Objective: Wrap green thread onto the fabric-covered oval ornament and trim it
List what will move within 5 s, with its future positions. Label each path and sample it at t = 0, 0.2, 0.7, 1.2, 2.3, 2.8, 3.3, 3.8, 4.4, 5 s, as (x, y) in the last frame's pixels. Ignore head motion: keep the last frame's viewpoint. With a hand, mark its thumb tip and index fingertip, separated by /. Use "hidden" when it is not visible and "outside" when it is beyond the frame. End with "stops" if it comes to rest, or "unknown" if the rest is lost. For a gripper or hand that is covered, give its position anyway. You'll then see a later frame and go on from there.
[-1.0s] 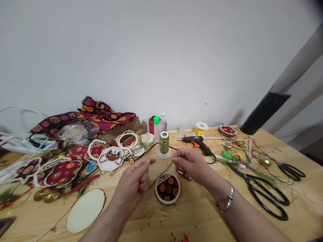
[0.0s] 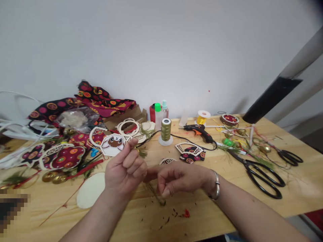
bundle of green thread strands: (151, 188) (149, 183) (152, 165) (161, 164) (166, 160) (167, 161) (167, 158) (165, 153) (161, 154) (162, 155)
left hand: (131, 145)/(134, 142) (128, 143)/(131, 141) (130, 142)/(134, 139) (154, 147)/(159, 146) (173, 162)/(175, 173) (168, 159)/(165, 173) (167, 158)/(169, 165) (164, 154)/(167, 158) (161, 152)/(164, 157) (165, 157)/(168, 157)
right hand: (162, 200)/(169, 198) (162, 196)/(167, 196) (174, 162)/(176, 163) (175, 159)/(178, 161) (172, 159)/(174, 163) (172, 157)/(172, 162) (172, 153)/(171, 157) (172, 141)/(167, 148) (163, 155)/(159, 153) (163, 156)/(160, 152)

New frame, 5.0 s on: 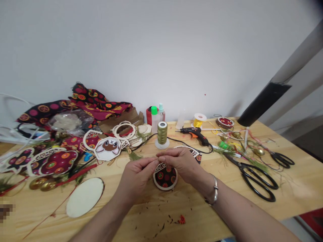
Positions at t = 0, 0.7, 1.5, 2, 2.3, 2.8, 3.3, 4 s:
bundle of green thread strands: (158, 159) (160, 160) (172, 142) (173, 141) (201, 176) (161, 170) (153, 192) (153, 193)
left hand: (160, 161)/(164, 162) (161, 162)/(164, 169) (150, 153)/(151, 146) (148, 154)/(148, 146) (143, 150)/(143, 143) (158, 159)/(169, 158) (162, 159)/(165, 164) (160, 159)/(162, 163)
right hand: (158, 160)/(156, 156) (161, 157)/(163, 160) (190, 128)/(190, 128) (200, 125)/(200, 126) (212, 158)/(220, 163) (164, 158)/(165, 159) (159, 157)/(162, 160) (159, 157)/(161, 160)

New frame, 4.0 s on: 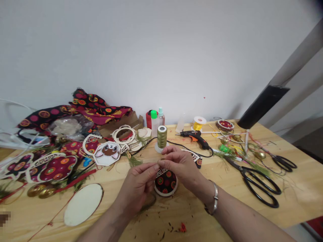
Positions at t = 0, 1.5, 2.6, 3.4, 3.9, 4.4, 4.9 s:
bundle of green thread strands: (153, 200) (153, 198) (148, 195) (149, 194) (148, 194) (145, 194) (148, 190)
left hand: (159, 165)/(162, 168) (160, 164)/(162, 166) (150, 158)/(153, 159) (151, 158)/(154, 159) (151, 158)/(154, 158) (156, 165)/(159, 164) (156, 162)/(159, 162)
right hand: (158, 163)/(160, 166) (163, 156)/(161, 157) (195, 145)/(195, 151) (202, 157)/(203, 161) (191, 159)/(193, 163) (161, 166)/(164, 172) (166, 157)/(165, 164)

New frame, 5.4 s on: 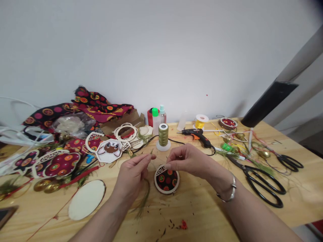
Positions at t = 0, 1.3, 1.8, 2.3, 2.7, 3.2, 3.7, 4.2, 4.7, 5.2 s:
bundle of green thread strands: (148, 186) (154, 155) (150, 154) (153, 156) (151, 155) (154, 157) stops
left hand: (152, 155)/(154, 156) (154, 156)/(159, 155) (152, 154)/(156, 156) (155, 157)/(161, 158) (152, 156)/(156, 158) (155, 159)/(159, 161) (158, 160)/(159, 165) (158, 160)/(161, 162) (156, 158)/(159, 159) (158, 159)/(159, 163)
right hand: (164, 167)/(167, 170) (160, 157)/(159, 144) (160, 159)/(163, 144) (161, 167)/(166, 157) (160, 172)/(163, 159) (158, 159)/(158, 156) (159, 162)/(159, 164) (163, 152)/(162, 155) (169, 141)/(163, 150) (161, 158)/(164, 161)

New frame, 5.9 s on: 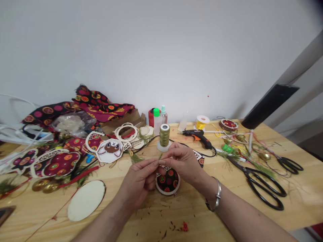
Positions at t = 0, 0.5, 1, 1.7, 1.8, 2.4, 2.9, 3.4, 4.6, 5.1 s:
bundle of green thread strands: (159, 159) (159, 159) (158, 159) (160, 163) (159, 162) (163, 163) (160, 177) (158, 145) (123, 146) (135, 156)
right hand: (159, 161)/(161, 161) (160, 158)/(162, 160) (166, 148)/(162, 150) (160, 163)/(164, 163) (161, 161)/(165, 162) (163, 157)/(166, 161) (170, 147)/(163, 149) (164, 165)/(162, 176) (171, 146)/(170, 152) (170, 149)/(170, 155)

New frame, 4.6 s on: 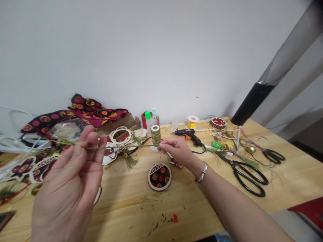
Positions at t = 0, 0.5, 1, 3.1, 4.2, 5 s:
bundle of green thread strands: (114, 147) (125, 156) (143, 160) (142, 166) (150, 156) (150, 158)
left hand: (87, 145)/(84, 140) (100, 148)/(99, 146) (149, 150)/(152, 149) (135, 156)/(140, 146) (152, 156)/(155, 160) (150, 156)/(153, 159)
right hand: (159, 146)/(159, 151) (160, 148)/(159, 154) (158, 150)/(149, 142) (156, 156)/(155, 160) (183, 119)/(173, 107) (170, 146)/(163, 145)

